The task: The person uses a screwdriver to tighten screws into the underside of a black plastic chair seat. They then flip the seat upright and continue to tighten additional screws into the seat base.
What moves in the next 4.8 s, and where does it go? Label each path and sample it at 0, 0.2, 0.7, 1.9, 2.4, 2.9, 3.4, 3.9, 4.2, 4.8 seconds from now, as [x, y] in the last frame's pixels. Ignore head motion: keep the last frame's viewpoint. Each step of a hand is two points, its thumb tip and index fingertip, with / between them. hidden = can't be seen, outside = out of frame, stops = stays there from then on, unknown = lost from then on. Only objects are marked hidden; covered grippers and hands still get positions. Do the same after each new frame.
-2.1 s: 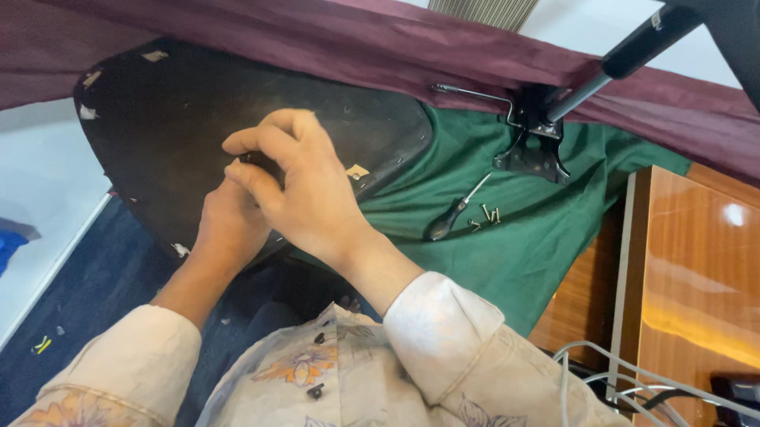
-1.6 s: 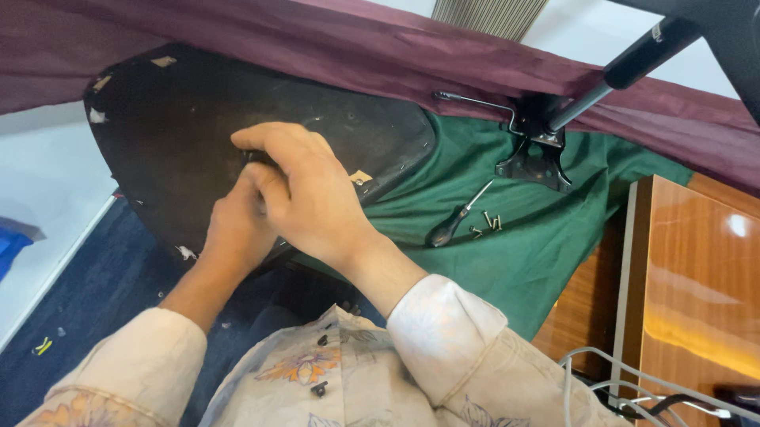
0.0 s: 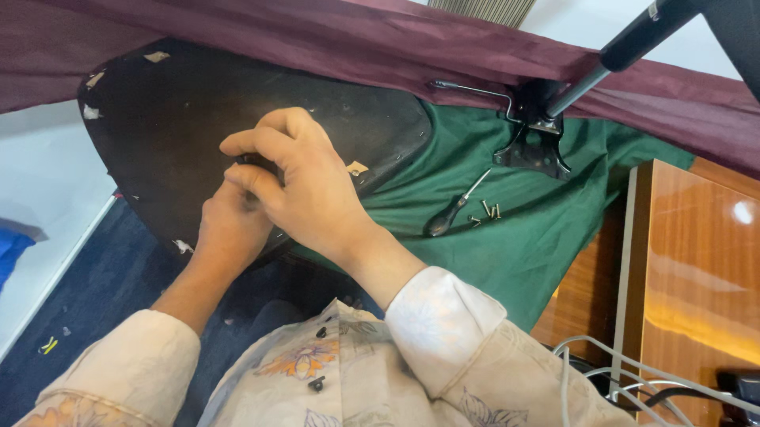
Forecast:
black-handled screwdriver: [254, 167] [249, 159] [273, 142] [262, 157] [273, 147] [261, 150] [277, 197] [313, 213] [315, 211] [385, 161]
small metal screw: hidden hidden [294, 204] hidden hidden [293, 225] [288, 236] [300, 232] [298, 230] [355, 224]
left hand: [278, 194]/[267, 180] [282, 189]/[274, 173] [278, 207]/[272, 182] [290, 184]/[285, 164] [309, 215]/[297, 196] [300, 238]/[298, 215] [302, 239]/[302, 221] [295, 234]/[302, 218] [297, 226]/[296, 217] [345, 215]/[344, 209]
right hand: [241, 174]/[231, 148] [248, 163]/[231, 138] [261, 137]/[248, 102] [255, 150]/[236, 129] [262, 151]/[252, 115] [258, 156]/[235, 123] [279, 206]/[269, 192] [321, 193]/[309, 189] [324, 189]/[310, 182] [400, 150]/[403, 136]

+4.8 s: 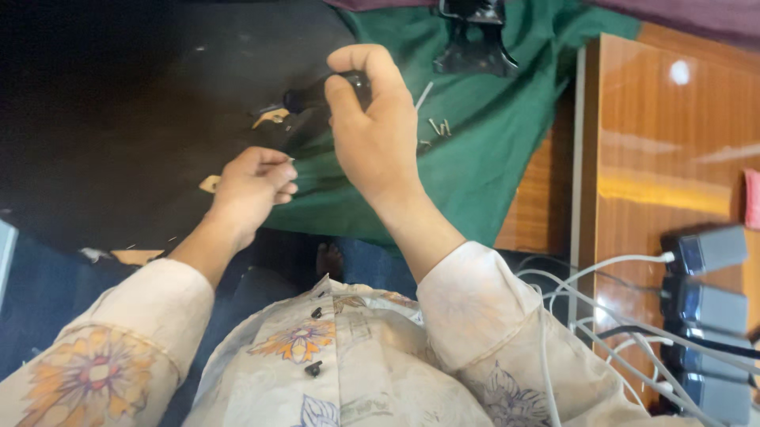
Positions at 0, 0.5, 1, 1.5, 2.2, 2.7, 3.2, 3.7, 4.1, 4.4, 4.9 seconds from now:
black-handled screwdriver: [321, 95] [422, 114] [401, 102] [329, 103] [323, 105] [314, 105] [303, 113] [292, 121] [282, 127] [278, 131] hidden
small metal screw: [291, 160] [350, 157] [406, 153] [459, 150] stops
left hand: [290, 167]/[289, 161] [369, 161]/[363, 144] [314, 167]/[304, 151] [295, 184]/[267, 142] [303, 191]/[284, 138] [323, 133]/[315, 102] [319, 130]/[313, 116] [297, 125]/[294, 102] [298, 131]/[290, 117] [293, 129]/[290, 98] [289, 132]/[286, 126]
right hand: [336, 81]/[337, 65] [447, 105]/[451, 92] [424, 85]/[428, 73] [335, 86]/[341, 68] [319, 113]/[306, 84] [318, 103]/[316, 77] [294, 92]/[321, 85] [286, 117]/[289, 79] [271, 110]/[294, 99] [275, 125]/[283, 93] [265, 120]/[266, 96]

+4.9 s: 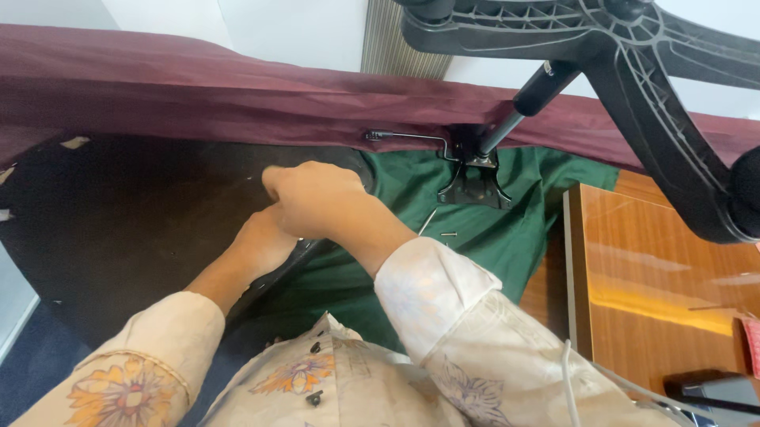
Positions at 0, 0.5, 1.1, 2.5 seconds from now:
left hand: [300, 221]/[298, 215] [306, 219]/[296, 203] [292, 217]/[295, 191] [294, 213]/[291, 200]

